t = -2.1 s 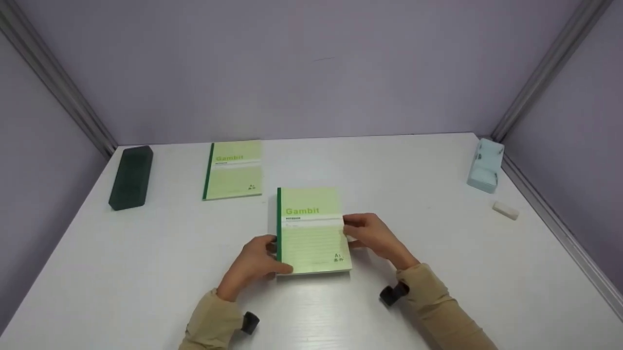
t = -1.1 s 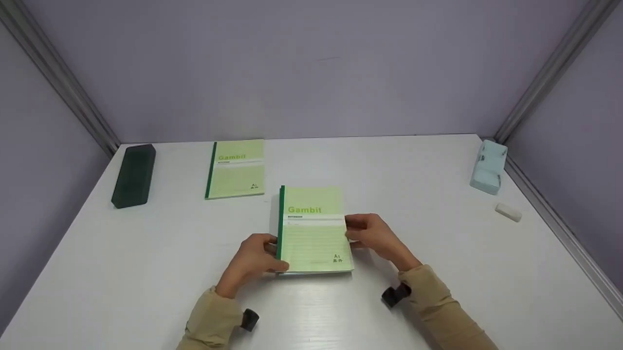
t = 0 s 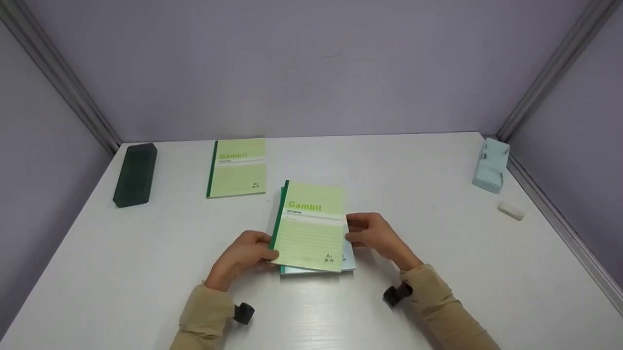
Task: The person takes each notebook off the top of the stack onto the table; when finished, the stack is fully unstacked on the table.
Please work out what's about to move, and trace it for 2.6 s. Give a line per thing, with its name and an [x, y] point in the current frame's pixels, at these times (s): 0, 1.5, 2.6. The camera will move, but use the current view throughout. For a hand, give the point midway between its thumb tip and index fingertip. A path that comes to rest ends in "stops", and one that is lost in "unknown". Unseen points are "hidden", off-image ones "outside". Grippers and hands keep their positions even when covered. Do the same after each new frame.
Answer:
green Gambit notebook: [311, 225] [307, 193] [297, 158]
left hand: [278, 247] [274, 209] [275, 173]

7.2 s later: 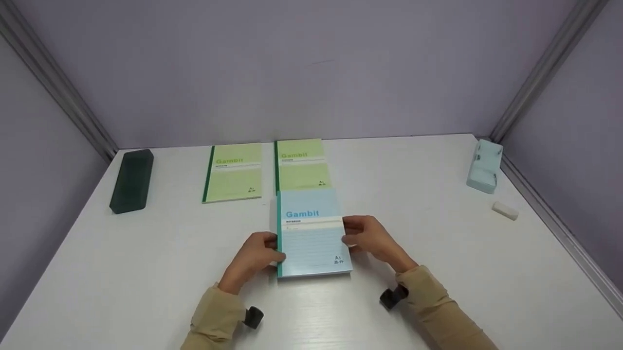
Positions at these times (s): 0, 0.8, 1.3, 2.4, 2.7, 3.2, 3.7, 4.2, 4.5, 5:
light blue Gambit notebook: hidden [314, 232] [317, 231] [318, 228] [322, 221] [338, 196] [357, 168] [364, 159] [368, 158] [367, 165]

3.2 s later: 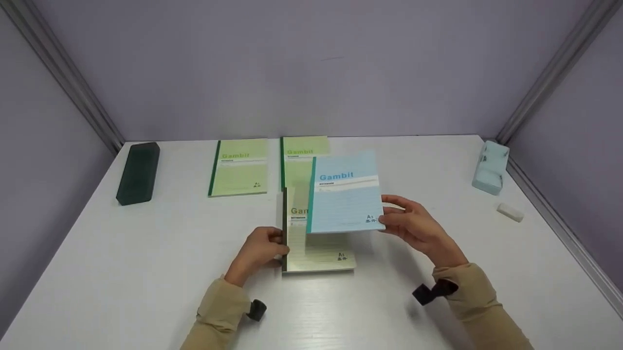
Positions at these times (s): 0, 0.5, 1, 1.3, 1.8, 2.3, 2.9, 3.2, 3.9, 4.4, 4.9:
light blue Gambit notebook: [346, 193] [365, 165] [372, 157] [376, 156] [374, 163] [373, 161] [370, 160] stops
right hand: [378, 207] [395, 182] [400, 170] [404, 167] [402, 170] [401, 170] [398, 171] [398, 171] [399, 170] [373, 179] [346, 224]

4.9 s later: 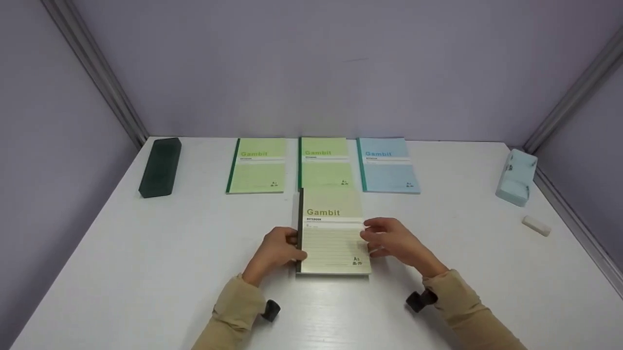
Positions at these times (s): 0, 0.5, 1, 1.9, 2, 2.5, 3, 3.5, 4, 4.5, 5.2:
beige Gambit notebook with dark spine: [332, 230] [332, 230] [332, 230] [332, 230] [332, 230] [332, 229] [332, 230] [331, 229] [329, 228] [324, 222] [284, 209]
left hand: [304, 245] [305, 244] [305, 245] [305, 245] [304, 245] [303, 244] [300, 248] [298, 247] [299, 243] [293, 233] [252, 224]

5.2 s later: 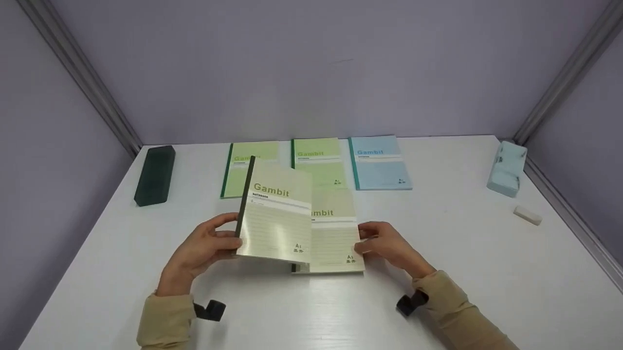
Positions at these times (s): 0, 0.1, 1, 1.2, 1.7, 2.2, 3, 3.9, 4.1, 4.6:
beige Gambit notebook with dark spine: [276, 210] [269, 209] [196, 237] [183, 245] [171, 254] stops
left hand: [246, 227] [238, 226] [160, 258] [145, 267] [141, 278] [130, 281] [138, 258] [299, 245] [301, 250] [304, 256]

